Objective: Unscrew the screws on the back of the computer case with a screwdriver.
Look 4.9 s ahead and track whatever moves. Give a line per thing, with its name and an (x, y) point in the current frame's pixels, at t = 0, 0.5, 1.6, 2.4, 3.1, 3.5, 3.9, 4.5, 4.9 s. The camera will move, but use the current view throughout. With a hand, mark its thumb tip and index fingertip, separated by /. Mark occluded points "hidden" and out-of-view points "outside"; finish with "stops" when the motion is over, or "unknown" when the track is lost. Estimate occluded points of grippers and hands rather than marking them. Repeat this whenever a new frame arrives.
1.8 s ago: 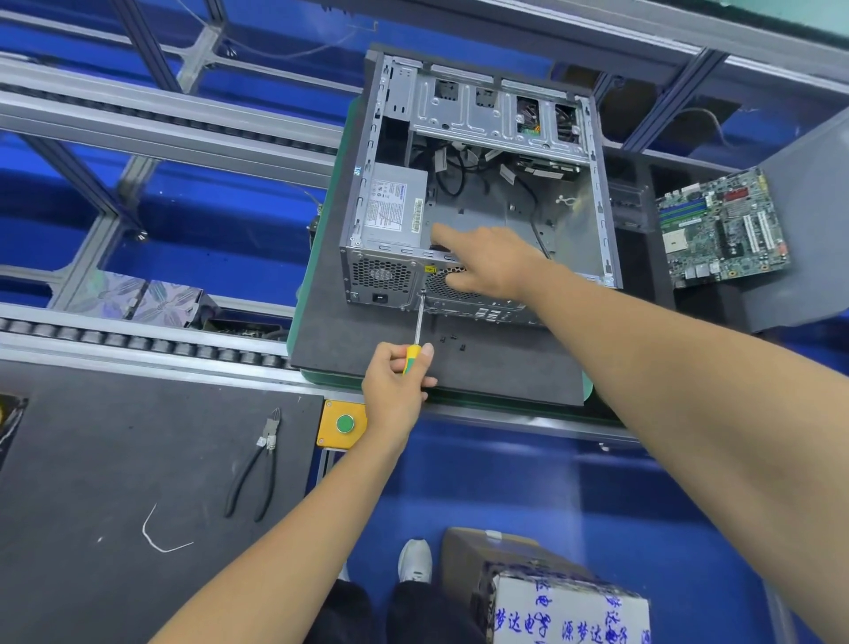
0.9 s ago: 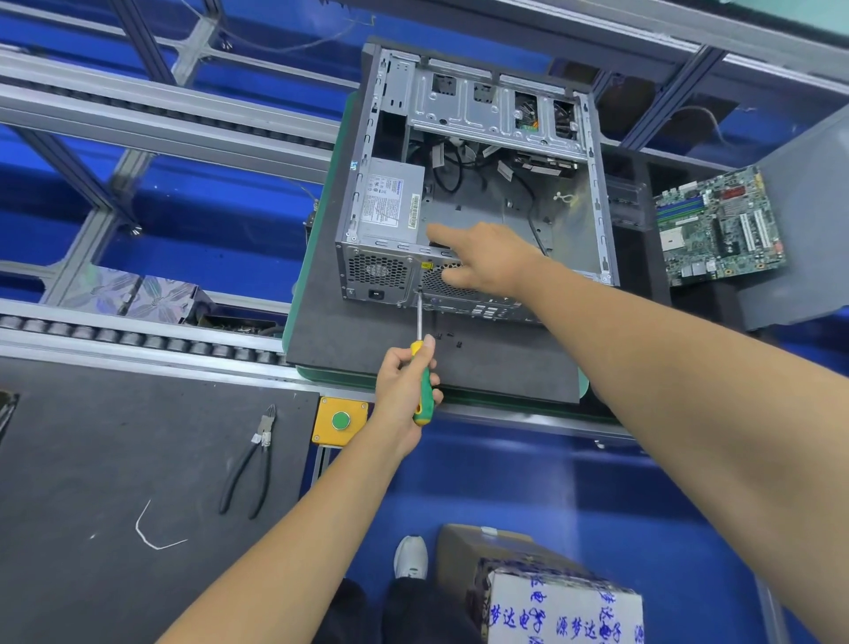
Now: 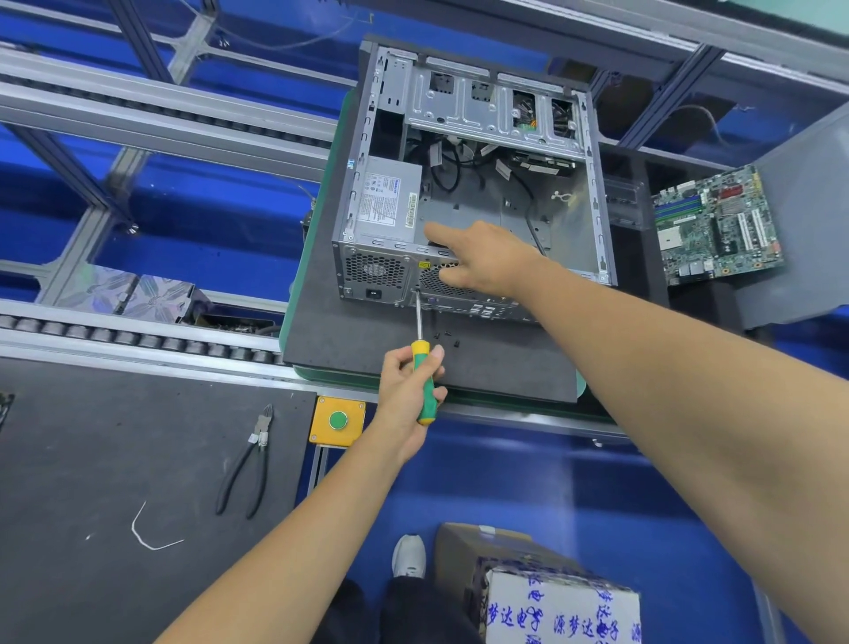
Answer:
green and yellow screwdriver: (422, 359) (422, 359) (412, 360) (404, 353) (406, 354) (407, 357) (416, 359) (405, 356) (408, 359)
left hand: (439, 350)/(422, 352) (415, 342)/(432, 350) (409, 338)/(428, 353) (409, 336)/(414, 363) (415, 341)/(415, 360) (422, 347)/(411, 360) (408, 337)/(425, 362) (423, 347)/(403, 357) (396, 341)/(424, 357)

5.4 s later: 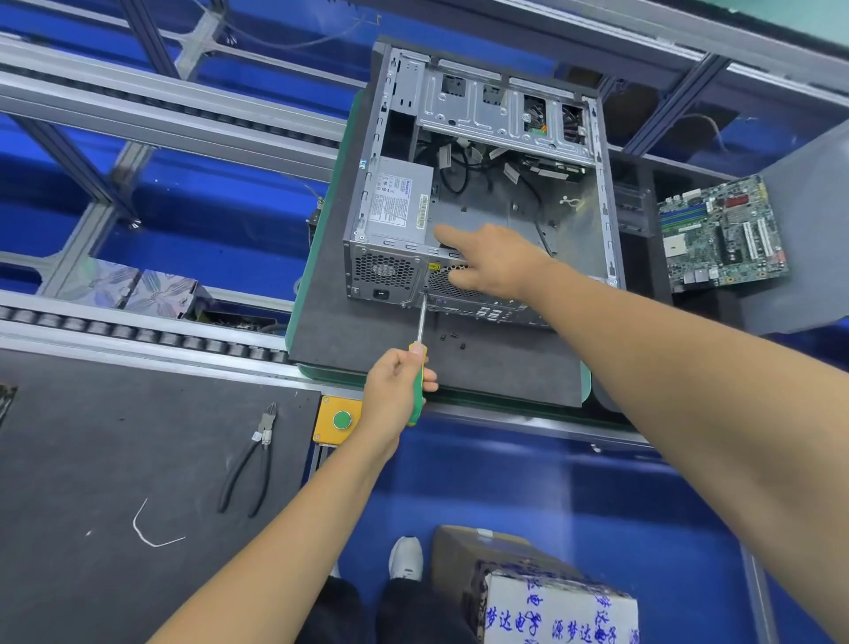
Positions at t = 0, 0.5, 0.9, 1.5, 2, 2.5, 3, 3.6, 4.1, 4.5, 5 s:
green and yellow screwdriver: (419, 361) (409, 357) (419, 360) (419, 361) (423, 362) (421, 362) (393, 340) (397, 309) (392, 303) (394, 317) (418, 341)
left hand: (415, 345)/(425, 366) (423, 346)/(406, 364) (416, 339)/(425, 358) (422, 339)/(425, 355) (416, 346)/(435, 362) (413, 348)/(434, 362) (430, 334)/(409, 342) (429, 294)/(408, 305) (426, 298)/(406, 301) (416, 311)/(408, 315) (431, 338)/(413, 344)

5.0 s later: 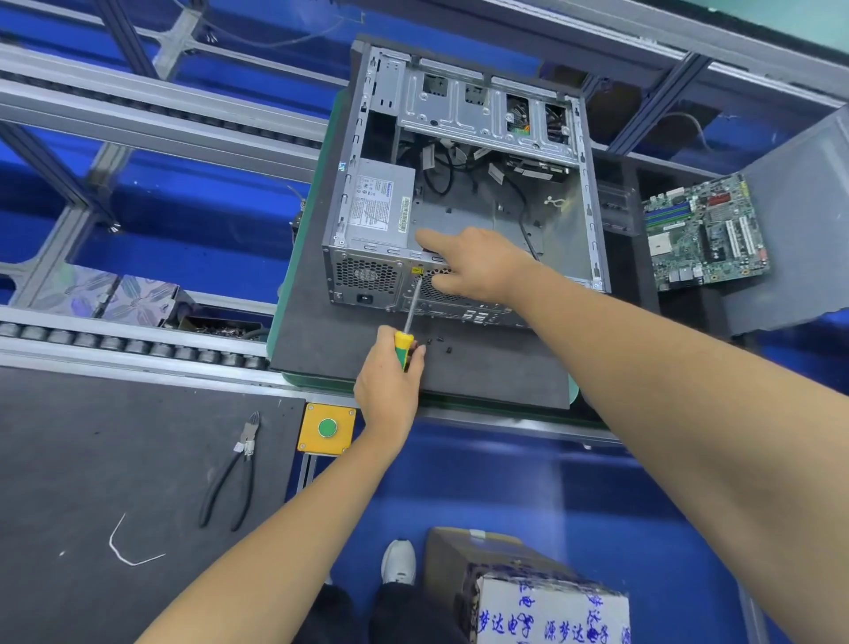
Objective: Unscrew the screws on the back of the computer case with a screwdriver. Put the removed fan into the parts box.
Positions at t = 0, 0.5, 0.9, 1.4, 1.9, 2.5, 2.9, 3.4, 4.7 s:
green and yellow screwdriver: (403, 345) (393, 337) (411, 344) (385, 337) (366, 321) (354, 321) stops
black cooling fan: hidden hidden hidden hidden (442, 245) (449, 239) (475, 226) (614, 120) (702, 291)
left hand: (417, 343)/(398, 349) (404, 339)/(388, 340) (397, 363)/(403, 351) (392, 347)/(379, 333) (379, 316)/(357, 312) (419, 253)/(414, 246) (462, 222)/(459, 199) (566, 113)/(555, 108) (696, 296)/(673, 280)
right hand: (440, 274)/(434, 255) (438, 275)/(437, 252) (436, 266)/(435, 252) (428, 266)/(433, 250) (441, 238)/(450, 261) (454, 223)/(459, 247) (488, 201)/(490, 212) (613, 158)/(587, 154) (695, 307)/(698, 307)

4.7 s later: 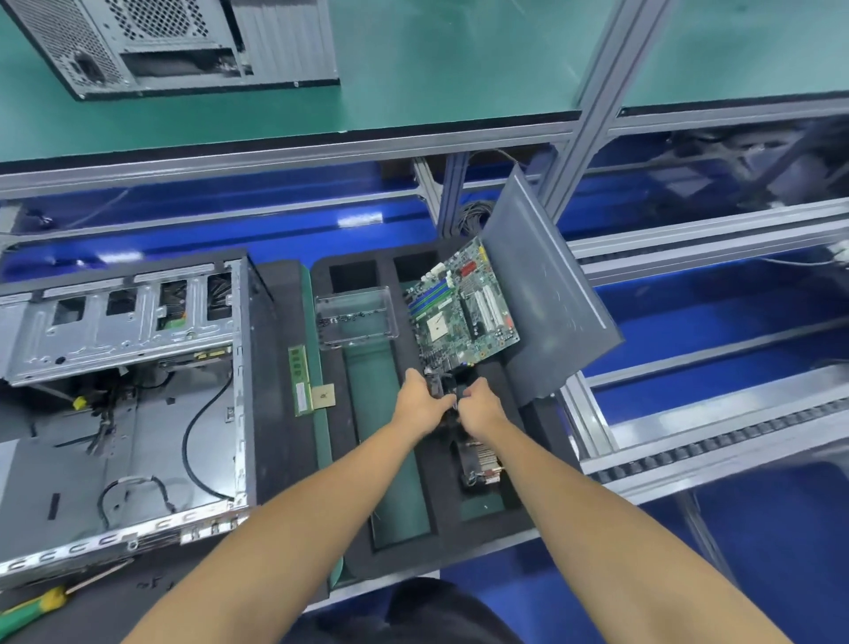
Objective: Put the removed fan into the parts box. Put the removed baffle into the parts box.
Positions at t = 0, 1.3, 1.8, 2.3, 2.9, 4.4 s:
black cooling fan: (448, 396) (446, 415) stops
bunch of small black screws: (155, 584) (155, 584) (155, 584) (160, 587) (156, 575) (122, 601)
left hand: (452, 396)/(422, 389) (99, 489)/(97, 477) (128, 615)/(141, 595) (143, 589)/(151, 573) (149, 578)/(153, 562) (110, 588)/(115, 601)
right hand: (461, 403)/(471, 397) (221, 428)/(247, 371) (224, 425)/(259, 376) (214, 425)/(254, 379) (209, 426)/(250, 383) (139, 591)/(148, 574)

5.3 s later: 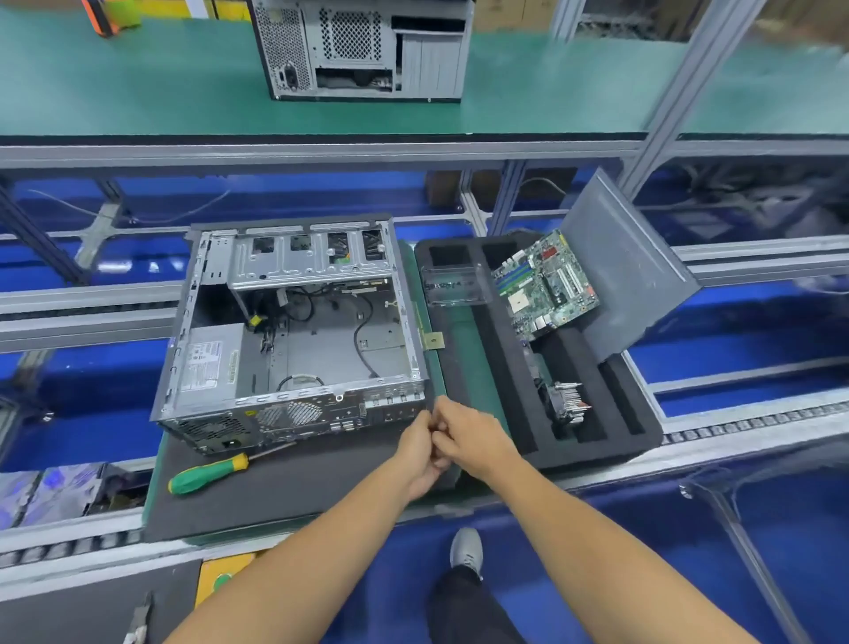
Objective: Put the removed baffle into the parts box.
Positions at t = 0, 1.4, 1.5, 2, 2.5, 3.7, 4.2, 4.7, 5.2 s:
clear plastic parts box: (455, 285) (465, 283) (467, 284) (479, 289) (497, 359) (501, 394) (484, 396) stops
left hand: (434, 424)/(444, 429) (477, 294)/(467, 264) (469, 310)/(469, 260) (474, 322)/(485, 268) (489, 391)/(507, 331) (551, 383)/(528, 345) (551, 357)/(524, 295) (505, 344)/(480, 300) (359, 328)/(351, 311)
right hand: (434, 435)/(441, 423) (492, 294)/(496, 291) (493, 296)/(496, 295) (505, 294)/(510, 300) (523, 356)/(530, 361) (538, 333)/(530, 343) (508, 284)/(505, 284) (484, 280)/(477, 281) (409, 264)/(409, 271)

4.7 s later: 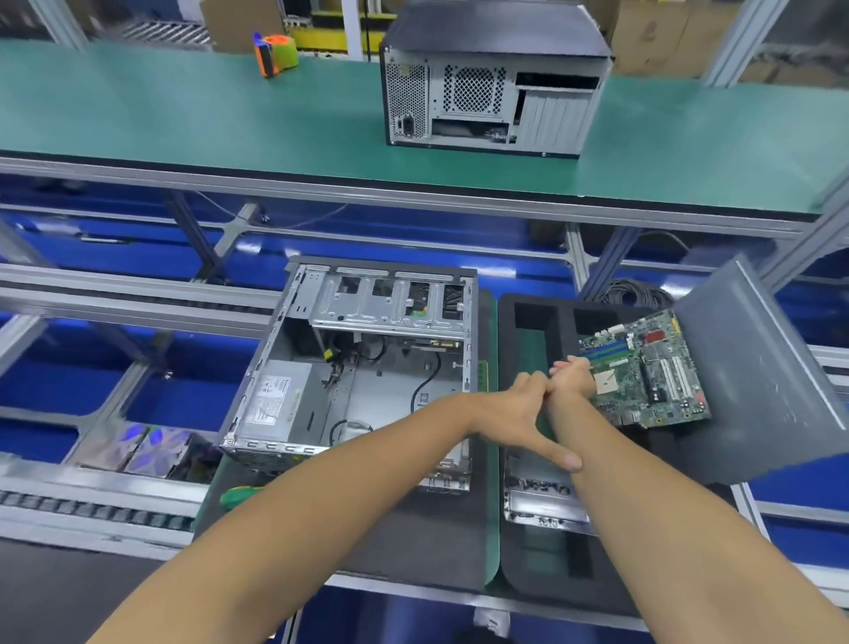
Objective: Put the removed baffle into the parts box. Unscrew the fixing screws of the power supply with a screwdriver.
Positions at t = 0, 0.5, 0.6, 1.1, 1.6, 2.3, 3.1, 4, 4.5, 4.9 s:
green and yellow screwdriver: (243, 497) (243, 497) (243, 497) (276, 494) (295, 502) (390, 387) (453, 367) (422, 379) (374, 400) (344, 414)
left hand: (572, 465)/(555, 395) (414, 406)/(411, 381) (372, 427)/(369, 396) (263, 501)/(298, 484) (283, 503)/(309, 488) (388, 395)/(388, 368) (449, 375)/(465, 340) (341, 374)/(327, 380) (362, 357)/(378, 391) (357, 365)/(356, 357)
right hand: (567, 364)/(558, 364) (484, 339)/(482, 344) (459, 362)/(465, 364) (420, 434)/(425, 431) (422, 438)/(426, 431) (421, 431)/(422, 386) (438, 384)/(441, 373) (416, 389)/(429, 395) (383, 415)/(377, 387) (360, 419)/(342, 390)

